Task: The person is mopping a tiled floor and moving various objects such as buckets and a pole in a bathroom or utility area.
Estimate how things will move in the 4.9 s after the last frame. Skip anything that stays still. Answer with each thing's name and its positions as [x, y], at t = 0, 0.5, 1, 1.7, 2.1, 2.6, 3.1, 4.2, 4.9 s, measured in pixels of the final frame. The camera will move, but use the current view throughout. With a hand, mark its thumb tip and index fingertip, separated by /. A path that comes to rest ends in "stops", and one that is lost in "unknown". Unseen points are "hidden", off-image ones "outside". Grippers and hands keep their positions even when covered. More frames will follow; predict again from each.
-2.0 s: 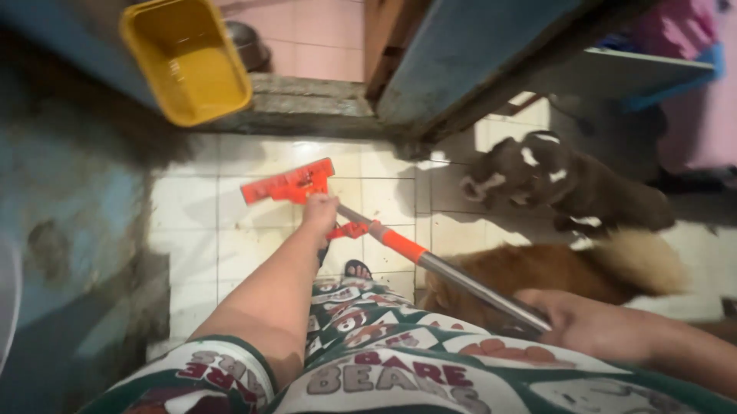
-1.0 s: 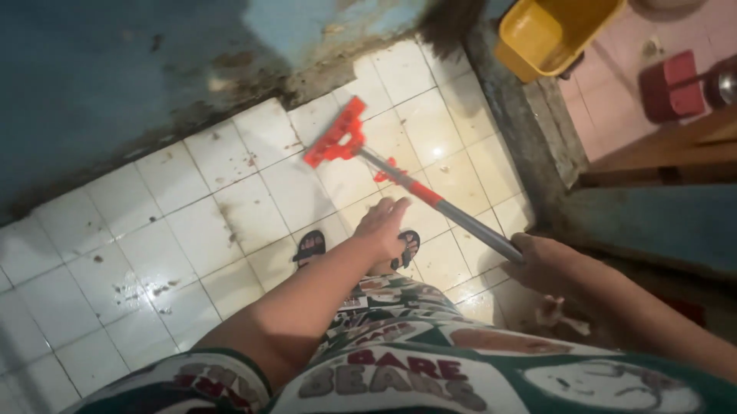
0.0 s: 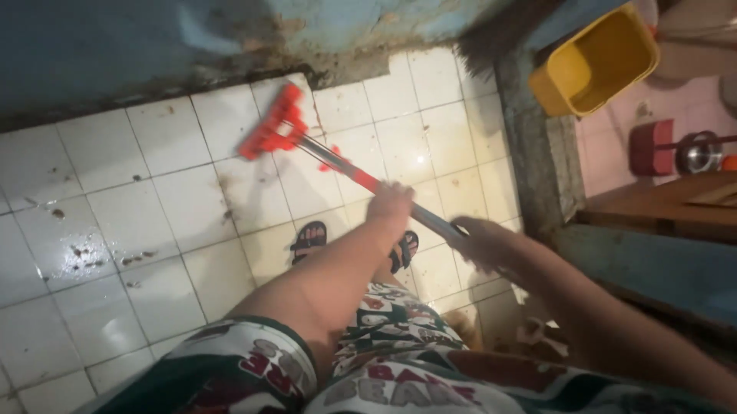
orange sponge mop with metal handle: [348, 169] [266, 213] [137, 361] [221, 249] [115, 330] [255, 244] [195, 273] [269, 209] [417, 193]
left hand: [399, 204]/[407, 194] [351, 243]/[349, 232] [218, 321]/[209, 315] [314, 226]/[302, 219] [214, 287]/[201, 276] [348, 239]/[339, 232] [292, 264]/[280, 252] [342, 221]/[337, 210] [480, 246]/[472, 231]
right hand: [448, 238]/[446, 234] [411, 281]/[414, 262] [253, 334]/[266, 316] [365, 252]/[382, 233] [234, 317]/[242, 297] [406, 258]/[410, 247] [333, 287]/[344, 279] [407, 232]/[413, 226] [567, 290]/[562, 275]

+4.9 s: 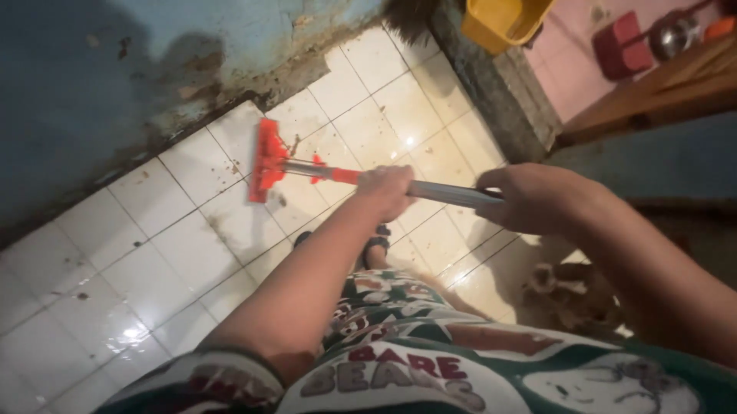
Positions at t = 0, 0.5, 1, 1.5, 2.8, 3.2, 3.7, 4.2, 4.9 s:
orange sponge mop with metal handle: [332, 174] [239, 192] [332, 152] [338, 168] [360, 193] [309, 210] [507, 120] [504, 81] [531, 93]
left hand: [416, 202]/[407, 191] [310, 197]/[304, 190] [393, 190]/[390, 180] [394, 207]/[394, 199] [421, 233]/[418, 223] [367, 207]/[360, 201] [488, 132]/[478, 127] [490, 95]/[483, 90] [520, 89]/[525, 72]
right hand: [478, 214]/[478, 203] [360, 199]/[352, 190] [454, 213]/[445, 193] [460, 224]/[451, 219] [494, 273]/[488, 247] [455, 186]/[468, 190] [675, 48]/[686, 55] outside/[598, 17] [569, 31]/[590, 64]

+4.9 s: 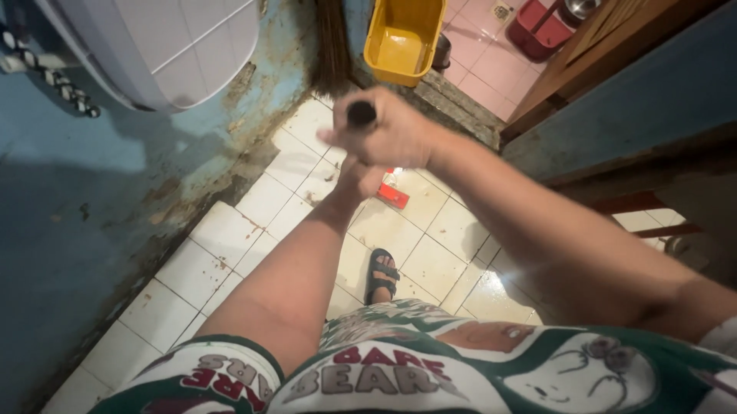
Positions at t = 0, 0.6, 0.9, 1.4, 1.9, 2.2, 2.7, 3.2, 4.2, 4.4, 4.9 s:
orange sponge mop with metal handle: [366, 155] [408, 156] [433, 137] [464, 147] [459, 154] [441, 140] [425, 133] [466, 118] [478, 91] [472, 85] [476, 74]
left hand: [376, 144]/[384, 124] [423, 155]/[422, 156] [464, 142]/[456, 141] [482, 158]/[470, 162] [463, 165]/[464, 162] [452, 169]/[461, 147] [426, 176]/[430, 136] [451, 155]/[443, 133] [460, 125]/[445, 101] [453, 117]/[440, 93] [429, 122]/[420, 109]
right hand: [326, 128]/[358, 142] [381, 151]/[410, 165] [410, 129]/[442, 146] [450, 134]/[478, 145] [437, 140]/[455, 150] [426, 121]/[439, 131] [435, 95]/[444, 108] [488, 67]/[494, 80] [470, 73]/[478, 83] [467, 74]/[473, 83] [481, 42]/[488, 56]

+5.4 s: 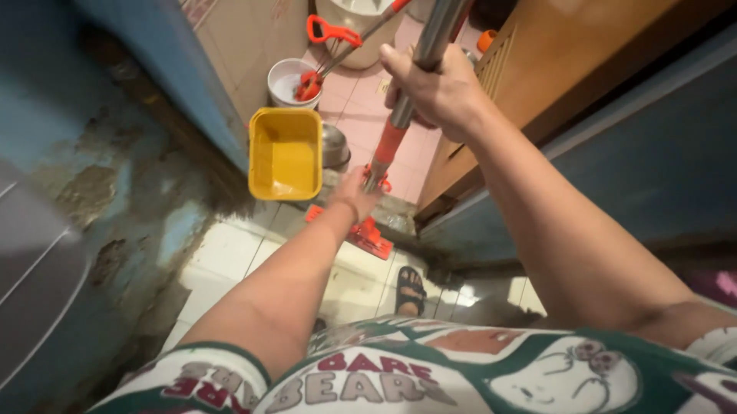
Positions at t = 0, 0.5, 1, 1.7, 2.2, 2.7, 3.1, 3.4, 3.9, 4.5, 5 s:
orange sponge mop with metal handle: [388, 144] [426, 99] [438, 77] [451, 90] [455, 98] [451, 102] [441, 99] [418, 121] [341, 236] [314, 244] [351, 204]
left hand: [389, 193]/[372, 172] [380, 136]/[378, 151] [395, 129]/[405, 133] [380, 134]/[385, 139] [392, 124]/[395, 119] [391, 131]/[393, 126] [382, 161]/[376, 161] [401, 182]/[389, 168] [352, 222]/[339, 224] [329, 216]/[318, 216] [360, 185]/[349, 183]
right hand: [383, 53]/[400, 88] [465, 20]/[471, 8] outside [449, 24]/[467, 35] [450, 48]/[466, 56] [446, 52]/[463, 60] [440, 24]/[463, 33] [412, 38]/[437, 49] [315, 185]/[338, 189] [293, 229]/[320, 234] [347, 168]/[368, 175]

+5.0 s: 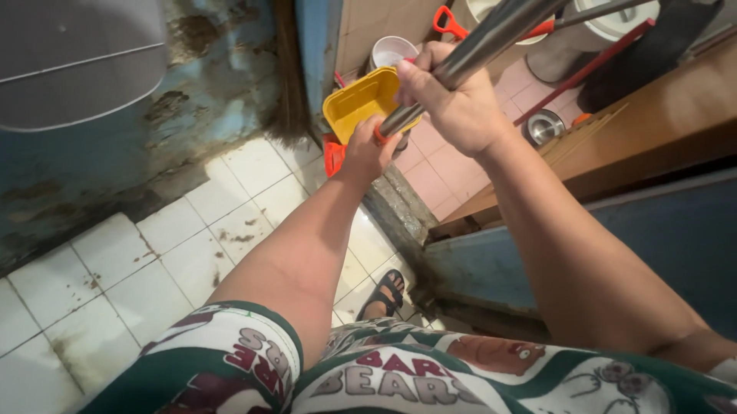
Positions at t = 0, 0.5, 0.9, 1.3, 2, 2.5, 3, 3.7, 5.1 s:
orange sponge mop with metal handle: [385, 131] [389, 134] [365, 146] [353, 141] [350, 84] [346, 64] [398, 44] [437, 48] [398, 45]
yellow rectangular bucket: [363, 106] [363, 106] [363, 106] [363, 106] [363, 106] [363, 106] [363, 106] [363, 106] [406, 76]
left hand: [400, 135]/[391, 129] [401, 143]/[388, 137] [380, 154]/[371, 150] [369, 151]/[358, 144] [368, 91]/[355, 91] [366, 66]/[353, 76] [416, 46]/[404, 53] [453, 48]/[444, 49] [414, 48]/[405, 53]
right hand: [404, 65]/[418, 85] [411, 66]/[420, 88] [388, 130]/[393, 95] [417, 203]/[419, 197] [450, 132]/[446, 142] [448, 87]/[444, 100] [473, 82]/[469, 98] [474, 125]/[472, 141] [416, 76]/[412, 75]

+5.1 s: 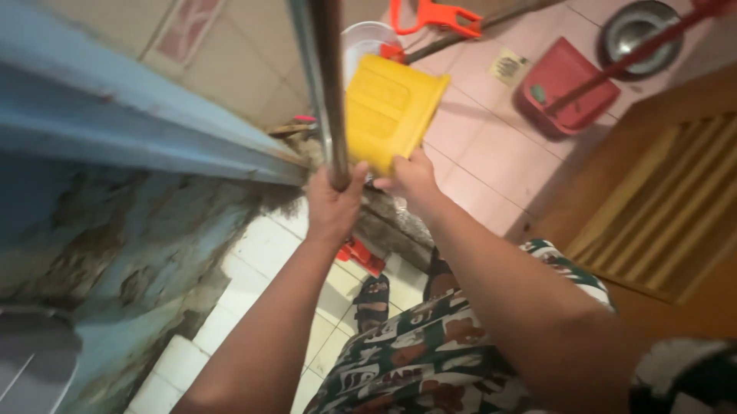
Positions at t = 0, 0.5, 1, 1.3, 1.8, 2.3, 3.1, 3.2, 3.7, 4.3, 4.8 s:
orange sponge mop with metal handle: [337, 173] [304, 175] [299, 181] [302, 194] [303, 214] [276, 302] outside outside outside outside outside
yellow rectangular bucket: [389, 112] [305, 91] [317, 93] [333, 103] stops
left hand: [365, 167]/[355, 176] [326, 165]/[322, 157] [325, 169]/[320, 167] [326, 184]/[323, 175] [332, 228]/[329, 222] [310, 292]/[300, 275] outside outside outside outside outside
right hand: [395, 157]/[390, 149] [296, 108]/[293, 117] [309, 115]/[305, 116] [322, 172]/[314, 165] [239, 269]/[253, 265] [185, 336]/[216, 342] outside outside outside outside outside

